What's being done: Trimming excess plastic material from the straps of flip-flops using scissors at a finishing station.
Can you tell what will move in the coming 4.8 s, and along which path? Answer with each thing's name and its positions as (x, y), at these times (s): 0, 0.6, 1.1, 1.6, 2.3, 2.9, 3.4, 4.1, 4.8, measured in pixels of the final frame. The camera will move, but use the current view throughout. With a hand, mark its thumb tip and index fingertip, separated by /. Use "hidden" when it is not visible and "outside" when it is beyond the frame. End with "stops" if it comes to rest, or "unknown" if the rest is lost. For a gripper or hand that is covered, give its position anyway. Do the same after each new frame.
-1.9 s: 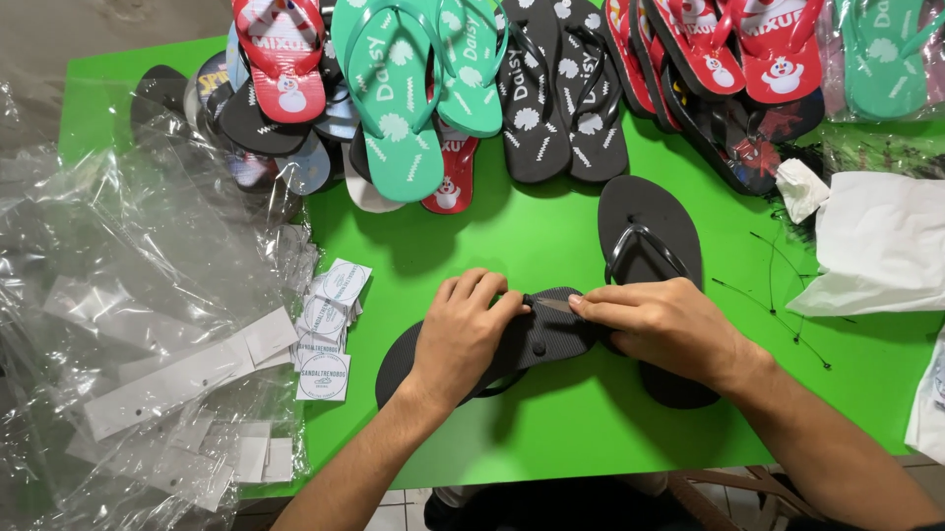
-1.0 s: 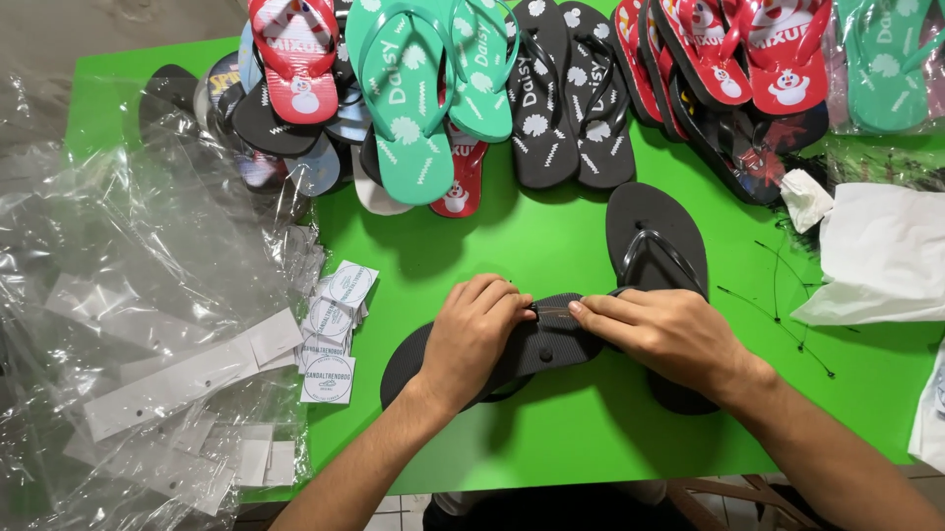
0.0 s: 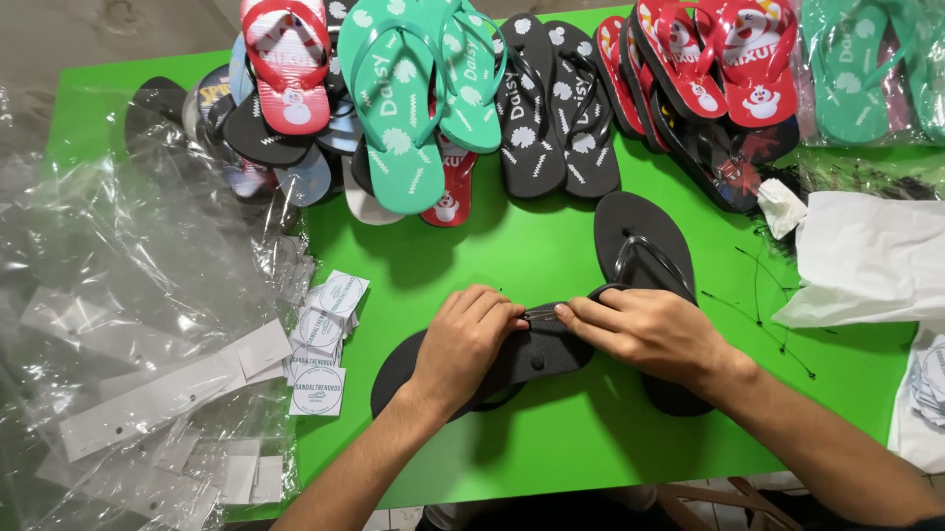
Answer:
right hand: (586, 319)/(575, 318) (581, 322)/(577, 320) (581, 327)/(576, 320) (581, 327)/(575, 318) (581, 321)/(579, 320) (586, 325)/(576, 321) (582, 324)/(578, 324) (589, 322)/(577, 321) (604, 325)/(579, 329)

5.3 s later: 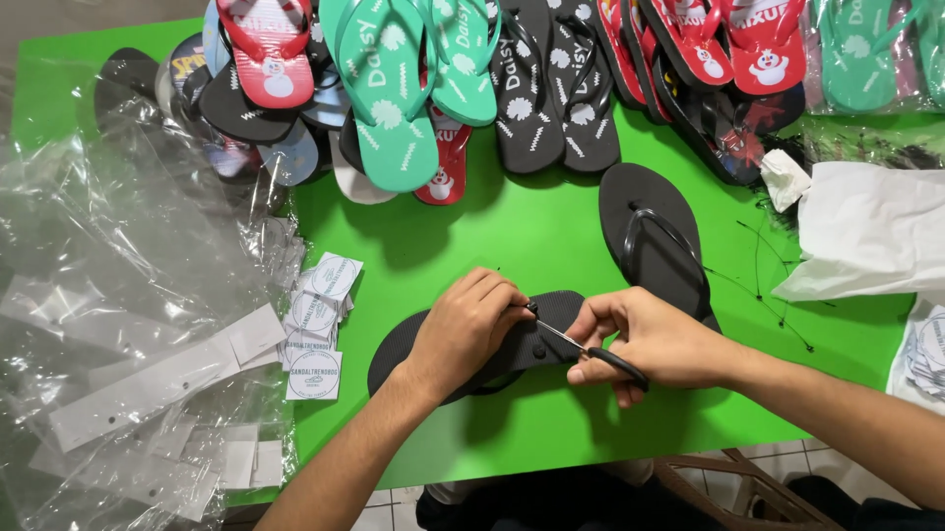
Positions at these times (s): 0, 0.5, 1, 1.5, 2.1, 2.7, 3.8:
black-handled scissors: (585, 351) (584, 338) (580, 339) (582, 343) (601, 337) (586, 304) (583, 301)
right hand: (573, 383)/(570, 350) (566, 370)/(565, 341) (568, 375)/(565, 342) (568, 377)/(566, 349) (584, 368)/(580, 332) (614, 303)/(587, 307) (600, 303)/(593, 302)

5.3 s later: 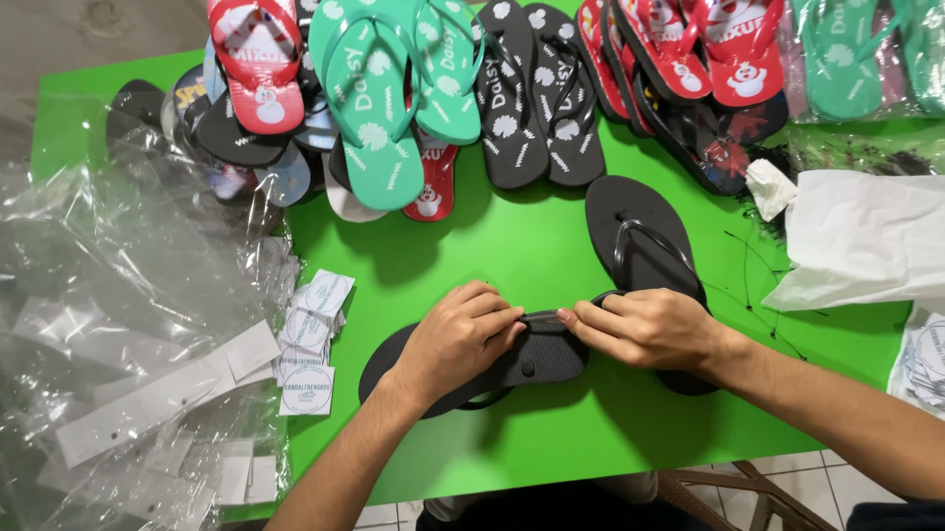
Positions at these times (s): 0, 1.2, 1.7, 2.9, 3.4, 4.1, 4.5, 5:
plain black flip-flop: (474, 357) (473, 358) (473, 357) (492, 339) (500, 341) (523, 361) (520, 358) (510, 279)
black-handled scissors: (573, 314) (570, 318) (572, 318) (630, 264) (625, 277) (611, 303) (605, 317) (655, 287)
left hand: (520, 321)/(523, 313) (516, 320)/(520, 314) (517, 322)/(520, 314) (528, 381)/(521, 289) (541, 377)/(542, 307) (560, 402)/(555, 366) (557, 392)/(564, 371) (549, 407)/(520, 424)
right hand: (577, 323)/(574, 317) (580, 322)/(574, 317) (581, 324)/(573, 320) (617, 254)/(626, 263) (602, 277)/(613, 261) (594, 331)/(593, 290) (596, 350)/(588, 308) (635, 325)/(647, 269)

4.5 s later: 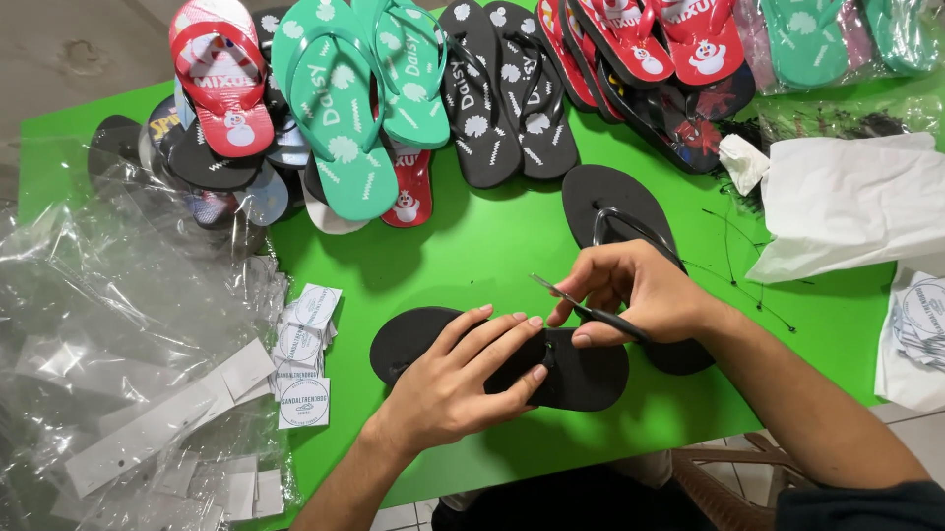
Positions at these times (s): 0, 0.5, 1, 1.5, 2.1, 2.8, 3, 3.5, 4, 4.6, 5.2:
plain black flip-flop: (498, 358) (482, 281) (483, 214) (441, 235) (423, 237) (435, 242) (439, 237) (440, 237) (447, 233) (447, 235) (462, 228)
black-handled scissors: (582, 310) (624, 276) (599, 305) (597, 284) (558, 290) (555, 290) (558, 292) (561, 294) (565, 309) (563, 303) (570, 321)
left hand: (535, 389)/(541, 368) (527, 404)/(502, 424) (571, 329)/(482, 262) (496, 300)/(454, 270) (496, 292)/(453, 274) (502, 292)/(459, 277) (503, 290)/(465, 282) (503, 289)/(465, 282) (502, 294)/(465, 282) (496, 293)/(463, 279) (498, 294)/(466, 273)
right hand: (575, 343)/(565, 302) (608, 316)/(614, 260) (574, 329)/(601, 281) (569, 298)/(581, 265) (565, 298)/(545, 291) (562, 297)/(546, 283) (571, 301)/(551, 294) (568, 306)/(550, 298) (559, 314)/(555, 318) (569, 304)/(554, 305) (554, 336)/(549, 324)

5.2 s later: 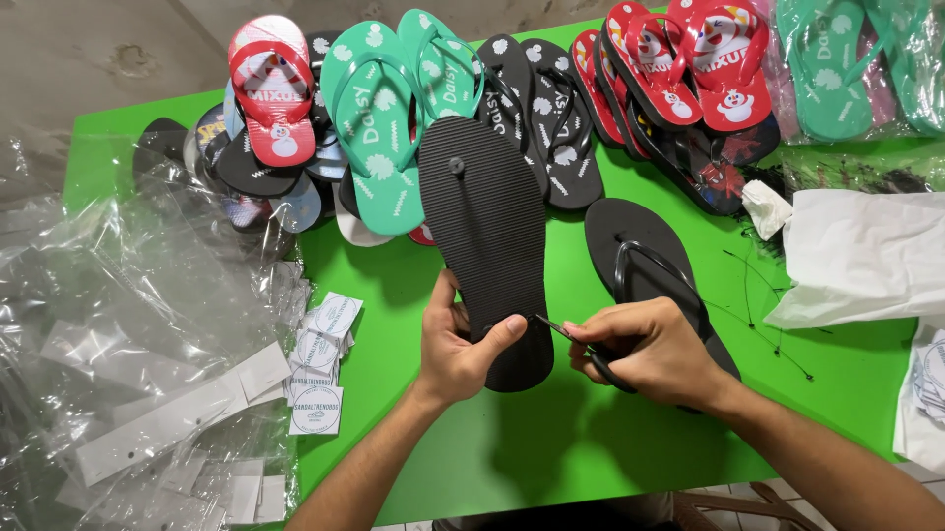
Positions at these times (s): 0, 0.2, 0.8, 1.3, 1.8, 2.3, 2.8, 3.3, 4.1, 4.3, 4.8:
plain black flip-flop: (489, 251) (489, 247) (489, 253) (497, 247) (509, 254) (517, 263) (508, 257) (513, 258) (535, 276) (527, 268) (539, 281)
black-handled scissors: (588, 350) (581, 341) (586, 332) (581, 327) (585, 333) (586, 338) (587, 329) (587, 328) (589, 344) (586, 338) (591, 349)
left hand: (519, 318)/(489, 294) (518, 314)/(488, 291) (523, 321)/(493, 299) (525, 318)/(492, 294) (528, 323)/(501, 295) (530, 333)/(504, 301) (535, 320)/(504, 297) (532, 323)/(504, 299) (532, 344)/(513, 311) (528, 337)/(509, 308) (538, 346)/(517, 313)
right hand: (570, 363)/(566, 351) (569, 351)/(566, 345) (599, 337)/(579, 335) (597, 334)/(577, 335) (602, 334)/(583, 339) (602, 324)/(581, 340) (603, 335)/(582, 333) (609, 327)/(590, 333) (601, 339)/(588, 345) (602, 337)/(588, 339) (604, 349)/(588, 350)

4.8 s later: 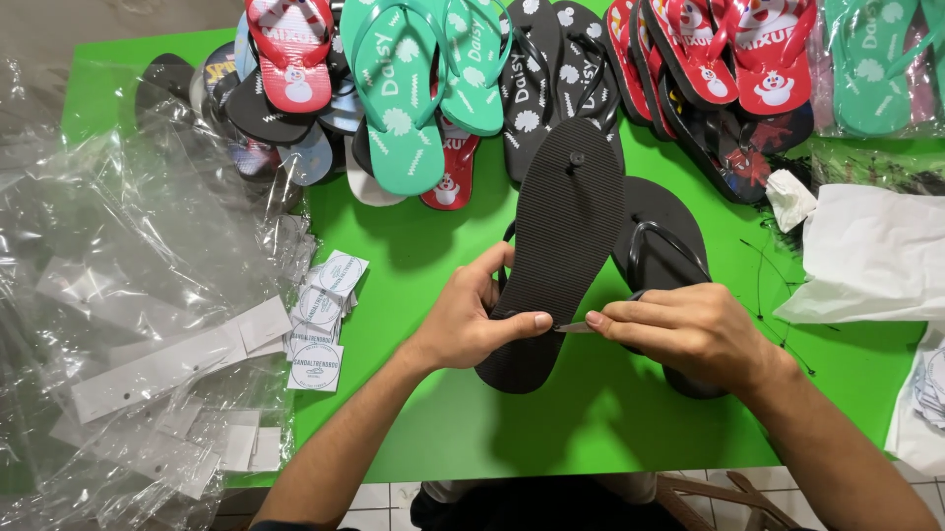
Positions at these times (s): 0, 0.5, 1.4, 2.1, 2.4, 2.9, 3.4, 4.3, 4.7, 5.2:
plain black flip-flop: (557, 254) (557, 241) (560, 242) (563, 245) (553, 240) (561, 238) (546, 225) (511, 229) (503, 225) (495, 214)
black-handled scissors: (605, 326) (608, 316) (607, 322) (612, 319) (616, 313) (608, 317) (618, 303) (607, 302) (609, 327) (627, 351)
left hand: (550, 320)/(531, 285) (550, 313)/(530, 283) (559, 313)/(528, 290) (557, 312)/(541, 281) (549, 308)/(533, 272) (559, 311)/(544, 272) (552, 296)/(536, 259) (548, 287)/(513, 272) (539, 285)/(505, 259) (534, 284)/(493, 235)
right hand: (619, 327)/(601, 327) (621, 317)/(612, 319) (626, 322)/(593, 315) (627, 320)/(603, 313) (635, 317)/(609, 307) (631, 322)/(601, 313) (637, 308)/(610, 296) (619, 306)/(598, 291) (594, 342)/(595, 326) (613, 371)/(606, 347)

